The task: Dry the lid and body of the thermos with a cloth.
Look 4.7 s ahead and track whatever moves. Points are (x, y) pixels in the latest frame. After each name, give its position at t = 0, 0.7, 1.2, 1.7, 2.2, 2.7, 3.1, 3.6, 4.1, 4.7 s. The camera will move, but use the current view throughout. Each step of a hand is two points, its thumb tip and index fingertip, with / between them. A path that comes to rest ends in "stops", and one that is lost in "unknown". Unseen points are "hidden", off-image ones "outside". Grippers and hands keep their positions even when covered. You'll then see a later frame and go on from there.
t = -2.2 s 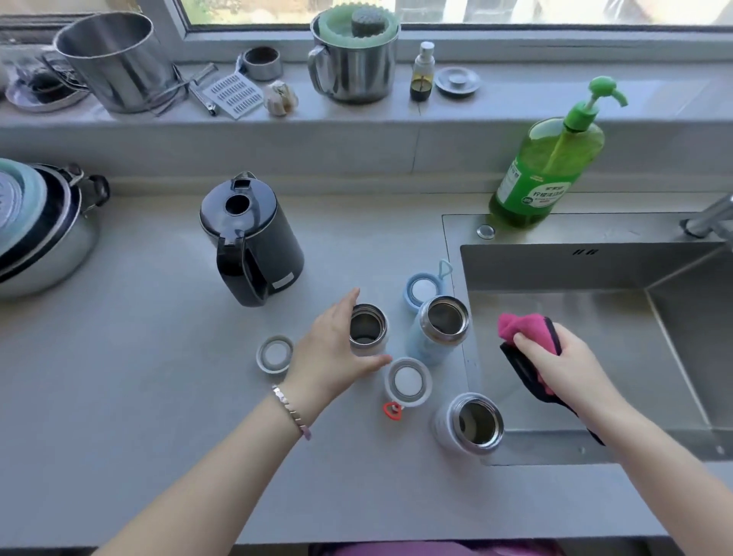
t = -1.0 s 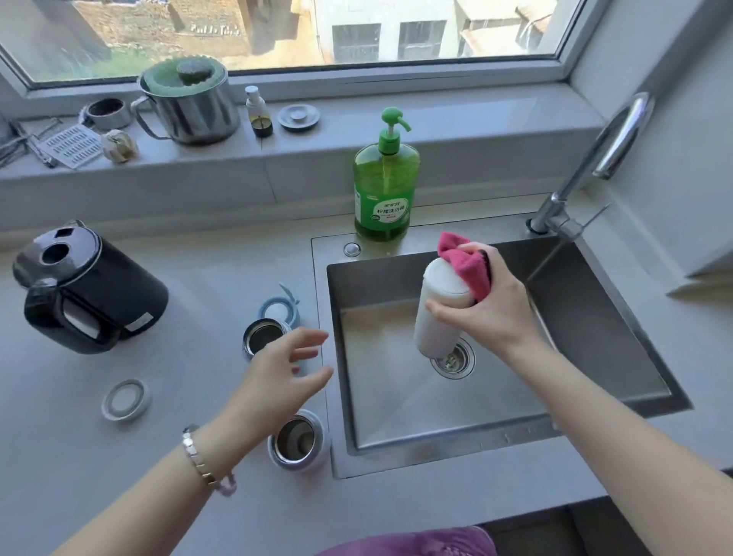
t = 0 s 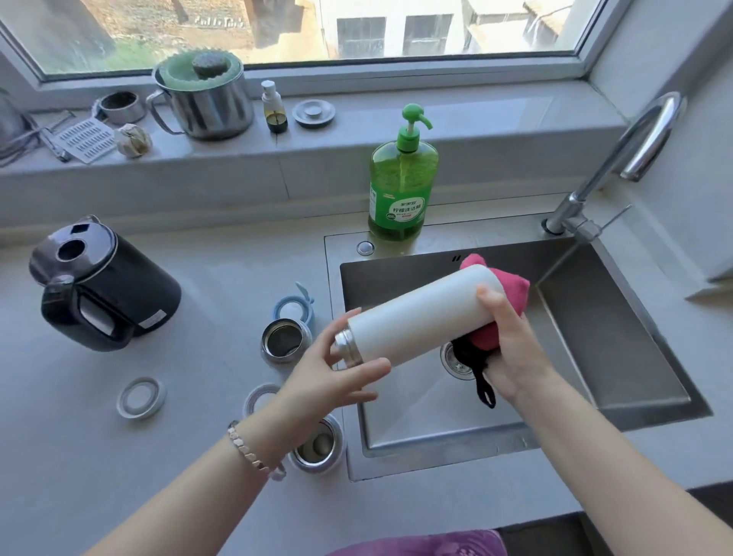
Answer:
pink cloth with black trim: (497, 307) (401, 333) (401, 347) (469, 340) (479, 322) (417, 329) (417, 319) (443, 374) (434, 329) (422, 322)
tall plain white thermos body: (419, 318) (384, 359) (417, 383) (412, 353) (395, 318) (372, 317) (414, 363) (398, 359) (422, 361) (422, 371)
left hand: (389, 372)/(370, 315) (384, 394)/(370, 328) (396, 424)/(395, 344) (398, 395)/(400, 319) (367, 258)/(351, 284) (383, 275)/(354, 267) (409, 312)/(409, 284) (392, 304)/(390, 292) (426, 344)/(405, 315) (422, 373)/(405, 316)
right hand: (469, 294)/(463, 267) (405, 330)/(383, 311) (385, 323)/(398, 356) (469, 313)/(437, 316) (478, 320)/(457, 305) (403, 348)/(410, 306) (423, 284)/(386, 315) (428, 383)/(391, 365) (414, 354)/(399, 289) (406, 305)/(393, 350)

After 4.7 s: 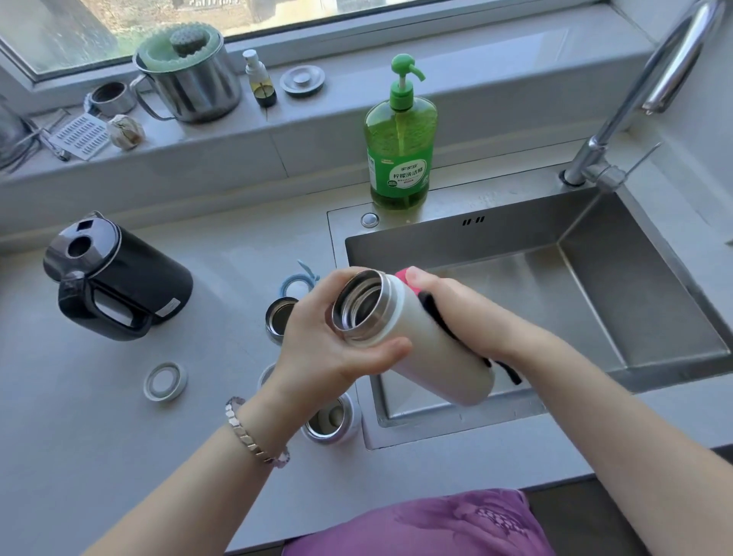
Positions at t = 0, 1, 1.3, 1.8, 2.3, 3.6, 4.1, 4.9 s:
pink cloth with black trim: (417, 289) (421, 305) (321, 288) (318, 290) (343, 309) (539, 297) (413, 281) (412, 317)
tall plain white thermos body: (415, 339) (281, 300) (69, 393) (154, 325) stops
white lid with red loop: (273, 378) (273, 378) (273, 378) (273, 378) (273, 378) (426, 275) (396, 296) (383, 289)
left hand: (412, 341)/(392, 283) (307, 326)/(237, 255) (96, 385)/(29, 349) (177, 321)/(144, 299) (185, 326)/(130, 278) (450, 313)/(418, 261) (429, 340)/(413, 268) (410, 321)/(387, 279)
right hand: (398, 272)/(389, 320) (421, 263)/(414, 296) (310, 329)/(299, 282) (306, 301)/(295, 281) (332, 319)/(323, 300) (516, 290)/(515, 278) (402, 273)/(389, 252) (412, 271)/(398, 257)

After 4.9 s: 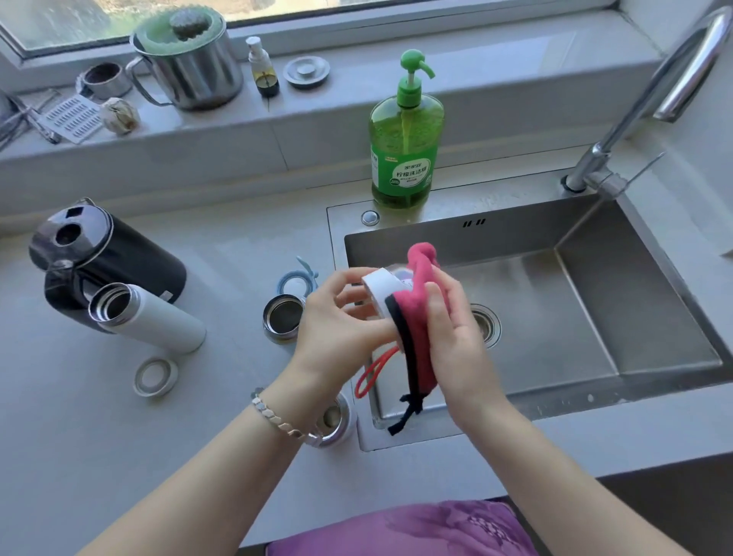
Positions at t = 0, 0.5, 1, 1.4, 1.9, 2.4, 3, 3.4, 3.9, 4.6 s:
pink cloth with black trim: (417, 321) (445, 289) (483, 306) (480, 331) (455, 352) (444, 324) (466, 310) (424, 329) (384, 359) (445, 387)
white lid with red loop: (389, 292) (413, 301) (437, 313) (454, 332) (425, 362) (412, 364) (400, 365) (224, 377) (153, 424) (147, 428)
left hand: (414, 325)/(393, 282) (431, 300)/(429, 296) (454, 363)/(427, 285) (464, 365)/(458, 256) (445, 320)/(438, 361) (444, 375)/(428, 352) (424, 381)/(405, 323) (266, 391)/(231, 340) (182, 428)/(154, 407) (348, 435)/(330, 367)
right hand: (420, 274)/(404, 259) (439, 264)/(406, 256) (479, 271)/(441, 268) (462, 312)/(464, 282) (440, 347)/(448, 326) (444, 298)/(424, 293) (456, 288)/(453, 288) (399, 317)/(406, 315) (359, 348)/(365, 345) (424, 374)/(425, 367)

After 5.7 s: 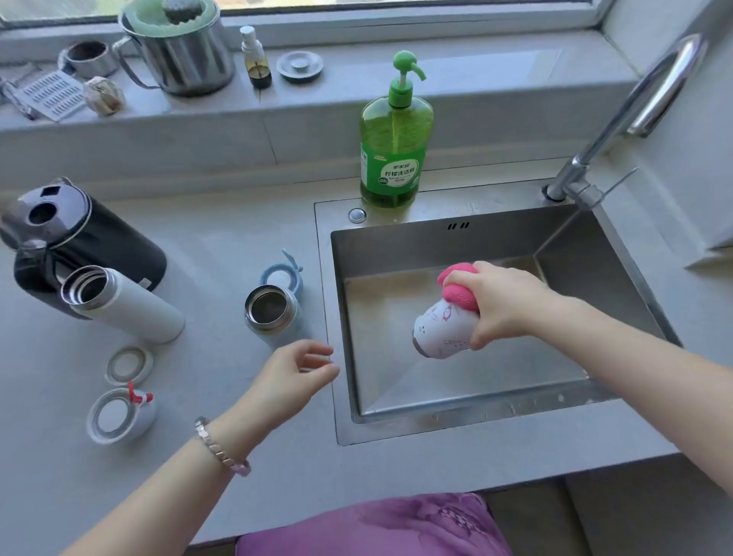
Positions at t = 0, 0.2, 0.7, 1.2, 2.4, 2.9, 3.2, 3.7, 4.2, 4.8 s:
pink cloth with black trim: (458, 287) (446, 285) (470, 299) (424, 312) (432, 369) (427, 323) (373, 321) (424, 350) (426, 350) (368, 334)
short white patterned thermos body: (447, 327) (443, 326) (454, 340) (372, 350) (374, 356) (374, 362) (362, 357) (384, 376) (369, 359) (346, 346)
left hand: (337, 365)/(339, 354) (324, 381)/(327, 372) (344, 367)/(344, 355) (361, 354)/(347, 318) (360, 390)/(364, 317) (366, 377)/(341, 325) (379, 388)/(357, 316) (376, 398)/(373, 320) (352, 328)/(349, 313) (363, 373)/(349, 309)
right hand: (469, 343)/(439, 285) (465, 338)/(432, 284) (474, 363)/(450, 298) (394, 393)/(386, 305) (416, 313)/(381, 328) (423, 290)/(406, 326) (375, 295)/(347, 329) (385, 319)/(391, 354) (422, 350)/(399, 325) (361, 336)/(345, 302)

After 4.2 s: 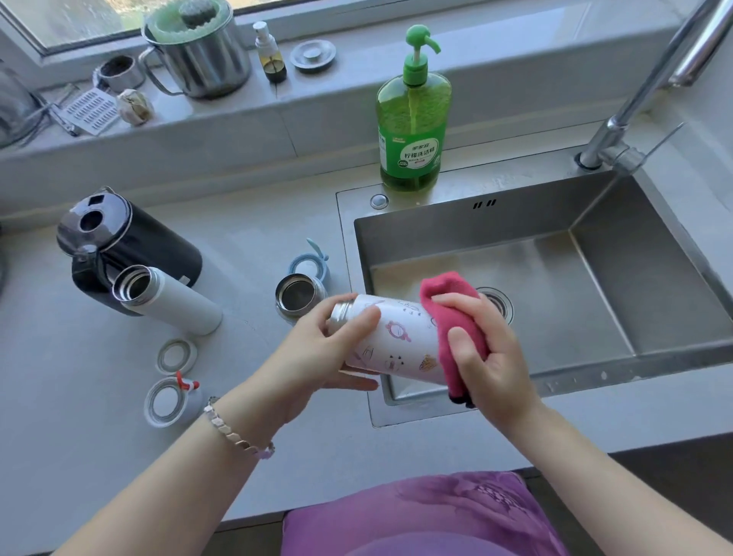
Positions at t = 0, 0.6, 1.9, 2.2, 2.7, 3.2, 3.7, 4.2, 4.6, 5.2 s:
pink cloth with black trim: (454, 327) (393, 313) (419, 375) (415, 363) (377, 368) (441, 356) (475, 350) (493, 238) (501, 235) (469, 278)
short white patterned thermos body: (395, 337) (370, 322) (329, 352) (201, 411) (162, 426) (185, 415) stops
light blue patterned thermos body: (301, 298) (301, 298) (301, 298) (301, 298) (301, 298) (308, 306) (423, 314) (460, 281) (465, 278) (394, 314)
left hand: (377, 309)/(375, 295) (391, 350)/(373, 289) (379, 383)/(346, 310) (256, 423)/(206, 376) (211, 419)/(152, 386) (317, 314)/(298, 279) (410, 363)/(395, 290) (360, 365)/(358, 356) (358, 366)/(356, 357) (370, 348)/(352, 296)
right hand: (449, 326)/(425, 304) (386, 314)/(370, 284) (398, 329)/(393, 358) (382, 344)/(389, 345) (354, 355)/(354, 348) (418, 348)/(421, 341) (475, 275)/(433, 294) (452, 272)/(467, 227) (459, 272)/(473, 223) (444, 278)/(439, 247)

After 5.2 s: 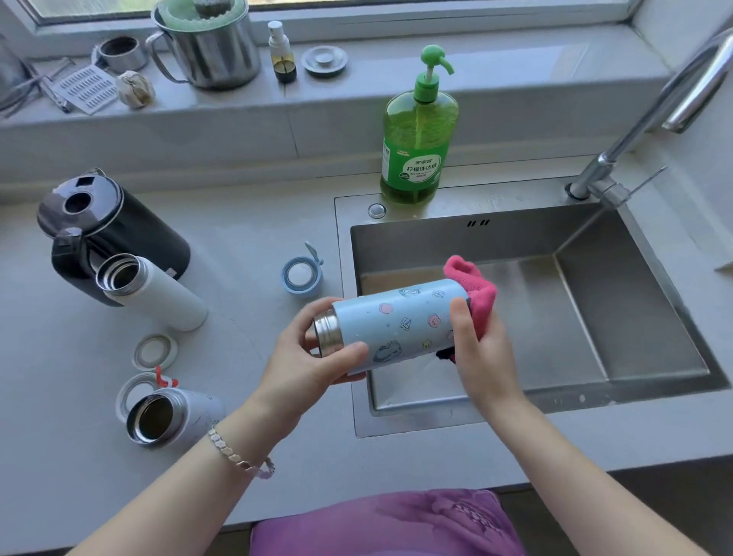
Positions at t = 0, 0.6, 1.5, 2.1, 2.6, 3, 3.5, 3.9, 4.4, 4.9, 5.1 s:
pink cloth with black trim: (472, 296) (397, 322) (397, 337) (445, 329) (397, 347) (370, 341) (446, 372) (443, 344) (379, 336) (426, 359) (442, 328)
light blue patterned thermos body: (395, 326) (363, 340) (374, 351) (386, 350) (357, 355) (352, 354) (379, 370) (369, 365) (393, 395) (413, 401) (398, 360)
left hand: (371, 359)/(353, 304) (363, 370)/(347, 314) (370, 392)/(366, 324) (364, 391)/(367, 300) (377, 367)/(341, 329) (378, 399)/(354, 326) (363, 407)/(358, 322) (369, 374)/(353, 346) (385, 437)/(372, 339) (393, 440)/(395, 339) (384, 408)/(368, 313)
right hand: (449, 294)/(443, 263) (376, 368)/(369, 306) (378, 348)/(373, 312) (421, 324)/(409, 322) (382, 370)/(374, 320) (366, 349)/(342, 318) (416, 329)/(396, 350) (423, 354)/(414, 325) (364, 325)/(360, 360) (386, 345)/(412, 377) (428, 314)/(415, 341)

